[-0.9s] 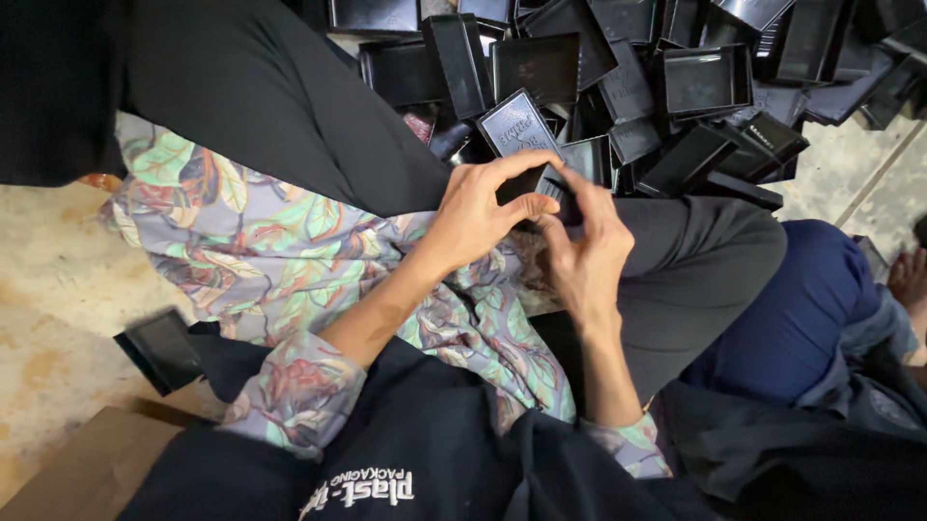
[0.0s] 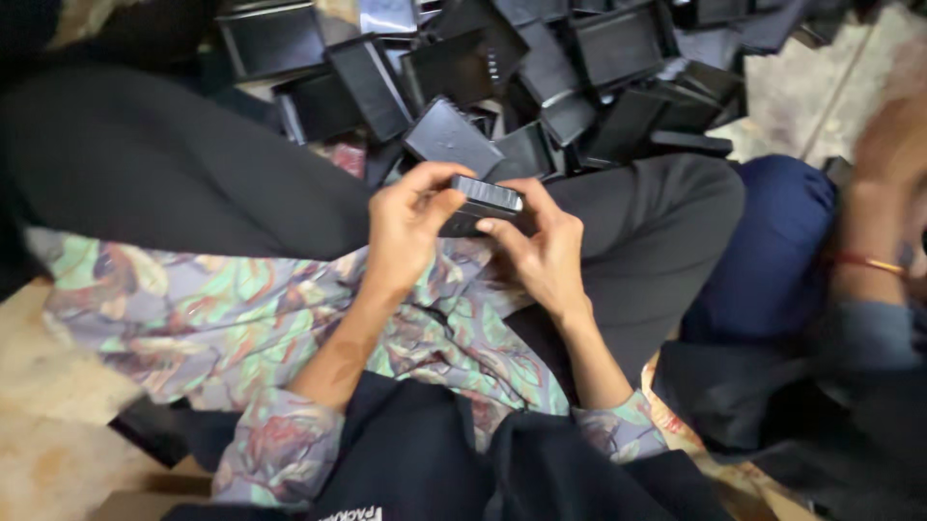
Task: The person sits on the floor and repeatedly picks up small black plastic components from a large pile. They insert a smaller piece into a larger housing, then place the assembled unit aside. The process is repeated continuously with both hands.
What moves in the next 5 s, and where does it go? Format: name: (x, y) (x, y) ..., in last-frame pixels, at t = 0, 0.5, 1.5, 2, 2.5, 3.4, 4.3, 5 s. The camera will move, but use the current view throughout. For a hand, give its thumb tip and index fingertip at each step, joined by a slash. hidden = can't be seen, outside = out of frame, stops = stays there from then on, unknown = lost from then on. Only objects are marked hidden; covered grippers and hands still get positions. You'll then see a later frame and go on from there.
small black plastic case: (481, 204) (513, 286) (497, 301) stops
black plastic tray housing: hidden hidden hidden (467, 151) (498, 151) (504, 115) (494, 130) (494, 110)
black plastic tray insert: hidden hidden hidden hidden hidden (512, 105) (527, 117) (499, 106)
left hand: (462, 191)/(465, 180) (521, 301)/(520, 287) (532, 177)/(545, 171) (437, 63)/(481, 39) (466, 58)/(522, 42) (474, 61)/(510, 51) (477, 55)/(518, 38) (466, 63)/(506, 63)
right hand: (484, 225)/(497, 196) (632, 497)/(601, 424) unknown

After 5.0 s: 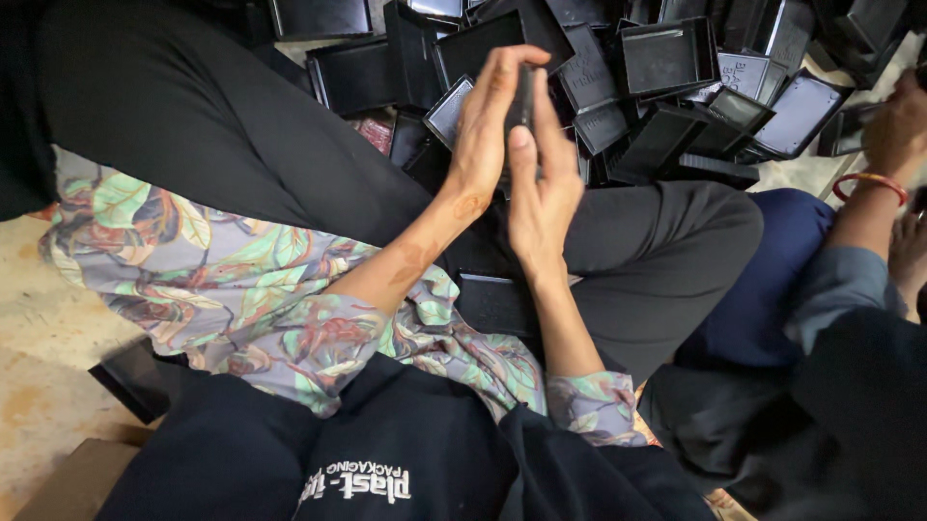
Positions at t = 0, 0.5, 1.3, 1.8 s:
black plastic tray housing: (519, 113) (527, 115) (461, 316) (454, 319)
black plastic tray insert: (524, 110) (532, 112) (461, 316) (454, 319)
glossy black plastic tray: (798, 114) (798, 114) (772, 116) (787, 57)
left hand: (502, 63)/(540, 69) (528, 92)/(525, 63) (528, 282)/(532, 264) (599, 69)/(606, 48)
right hand: (514, 132)/(544, 84) (562, 154)/(588, 120) (774, 111)/(840, 88) (753, 85)/(777, 65)

